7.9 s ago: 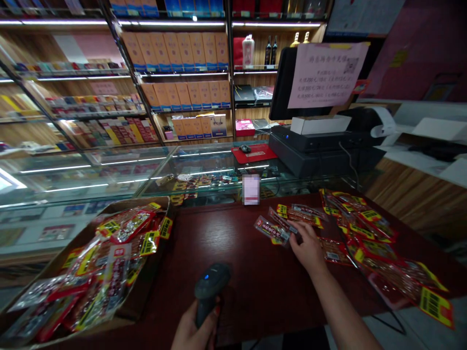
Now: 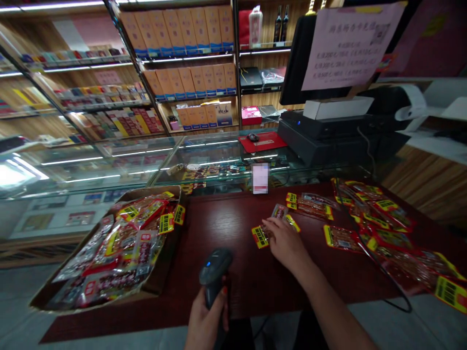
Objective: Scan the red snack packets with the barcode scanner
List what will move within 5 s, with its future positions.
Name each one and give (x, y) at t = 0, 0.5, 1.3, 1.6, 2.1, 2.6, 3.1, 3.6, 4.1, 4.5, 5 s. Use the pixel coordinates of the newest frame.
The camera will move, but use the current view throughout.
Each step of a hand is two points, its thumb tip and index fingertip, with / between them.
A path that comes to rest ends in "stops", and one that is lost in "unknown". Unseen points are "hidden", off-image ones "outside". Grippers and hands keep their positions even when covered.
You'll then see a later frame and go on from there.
gray handheld barcode scanner: (215, 271) (216, 271) (223, 273) (225, 274) (226, 272) (224, 269) (208, 275) (214, 271) (220, 273) (229, 268) (233, 270)
clear and dark red snack packet: (279, 214) (263, 209) (266, 226) (265, 222) (267, 218) (268, 220) (153, 216) hidden hidden hidden hidden
red snack packet with yellow ends: (271, 231) (279, 230) (279, 230) (279, 230) (279, 230) (279, 230) (279, 230) (272, 229) (258, 226) (256, 222) (254, 224)
left hand: (227, 284)/(224, 282) (228, 286)/(225, 284) (235, 292)/(229, 303) (236, 293)/(230, 302) (238, 292)/(233, 302) (235, 288)/(231, 295) (221, 283)/(221, 285) (224, 286)/(223, 285) (230, 287)/(228, 287) (241, 290)/(234, 298) (244, 293)/(238, 301)
right hand: (275, 235)/(261, 222) (271, 217)/(265, 212) (270, 226)/(268, 224) (267, 224)/(268, 217) (271, 221)/(276, 216) (272, 223)/(277, 219) (156, 216)/(165, 208) (263, 223)/(259, 213) (269, 235)/(268, 225) (268, 232)/(263, 223) (265, 232)/(261, 223)

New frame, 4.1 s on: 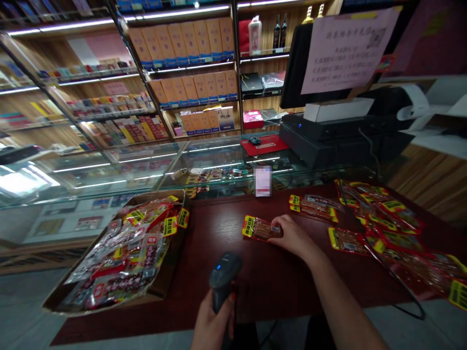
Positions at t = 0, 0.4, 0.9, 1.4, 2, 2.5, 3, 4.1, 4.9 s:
gray handheld barcode scanner: (225, 275) (233, 271) (237, 272) (238, 272) (222, 274) (224, 272) (224, 271) (230, 273) (239, 276)
red snack packet with yellow ends: (262, 228) (260, 224) (258, 227) (257, 227) (180, 201) (149, 213) stops
red snack packet with yellow ends: (312, 206) (312, 206) (312, 206) (312, 206) (312, 206) (312, 206) (274, 222) (265, 225) (261, 229)
left hand: (235, 289)/(233, 290) (245, 292)/(239, 301) (249, 296)/(243, 303) (250, 293)/(245, 299) (232, 286)/(230, 288) (232, 286)/(230, 285) (236, 284)/(233, 284) (242, 290)/(236, 299) (246, 302)/(243, 309)
right hand: (273, 238)/(272, 227) (272, 234)/(267, 225) (269, 235)/(265, 225) (269, 235)/(265, 225) (182, 200)/(192, 191) (264, 209)/(262, 201) (273, 232)/(270, 223) (274, 235)/(275, 225) (275, 236)/(274, 225)

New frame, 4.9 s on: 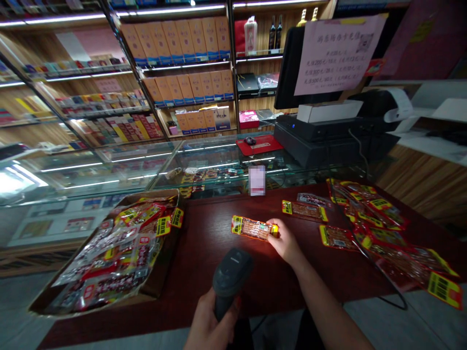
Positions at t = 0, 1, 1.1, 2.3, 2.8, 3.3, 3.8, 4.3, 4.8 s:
gray handheld barcode scanner: (232, 275) (211, 276) (212, 275) (222, 275) (226, 278) (230, 281) (209, 273) (207, 275) (212, 274)
red snack packet with yellow ends: (255, 228) (150, 216) (139, 222) hidden hidden hidden hidden hidden hidden
red snack packet with yellow ends: (304, 211) (304, 211) (304, 211) (259, 233) (259, 229) (260, 229) (241, 218) (147, 212) (147, 212)
small clear and dark red snack packet: (313, 200) (313, 200) (313, 200) (313, 200) (313, 200) (313, 200) (313, 200) (313, 200) (291, 206)
left hand: (238, 300)/(236, 307) (221, 289)/(220, 291) (222, 289)/(221, 291) (231, 293)/(227, 304) unknown
right hand: (268, 235)/(267, 225) (162, 204)/(170, 192) (180, 212)/(184, 199) (272, 239)/(271, 230) (275, 238)/(271, 226) (275, 238)/(272, 227) (250, 227)/(253, 216) (194, 206)/(196, 196) (289, 212)/(289, 205)

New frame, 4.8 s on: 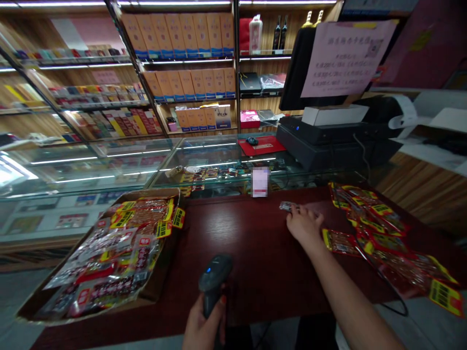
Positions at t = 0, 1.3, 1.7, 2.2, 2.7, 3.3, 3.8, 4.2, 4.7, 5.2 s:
gray handheld barcode scanner: (215, 277) (235, 277) (234, 279) (234, 277) (241, 268) (204, 267) (202, 268) (206, 266) (208, 269) (218, 276)
small clear and dark red snack packet: (294, 209) (266, 231) (267, 230) (266, 231) (267, 231) (238, 210) (138, 225) stops
red snack packet with yellow ends: (343, 242) (343, 242) (343, 242) (343, 242) (343, 242) (343, 242) (343, 242) (334, 244) (269, 244) (260, 236)
left hand: (226, 293)/(224, 291) (248, 301)/(241, 302) (247, 305)/(242, 304) (245, 299)/(241, 301) (249, 290)/(247, 293) (211, 284)/(215, 281) (211, 285)/(212, 283) (218, 282)/(215, 276) (219, 284)/(217, 278) (230, 297)/(224, 310)
right hand: (293, 215)/(293, 208) (274, 236)/(267, 226) (275, 235)/(267, 227) (275, 235)/(267, 226) (274, 235)/(267, 227) (235, 218)/(236, 207) (215, 214)/(213, 203) (305, 244)/(313, 235) (281, 249)/(285, 234) (280, 237)/(275, 230)

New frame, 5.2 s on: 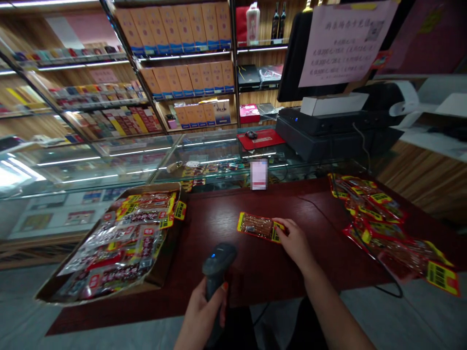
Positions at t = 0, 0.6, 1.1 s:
left hand: (229, 282)/(223, 294) (239, 288)/(235, 286) (229, 276)/(229, 274)

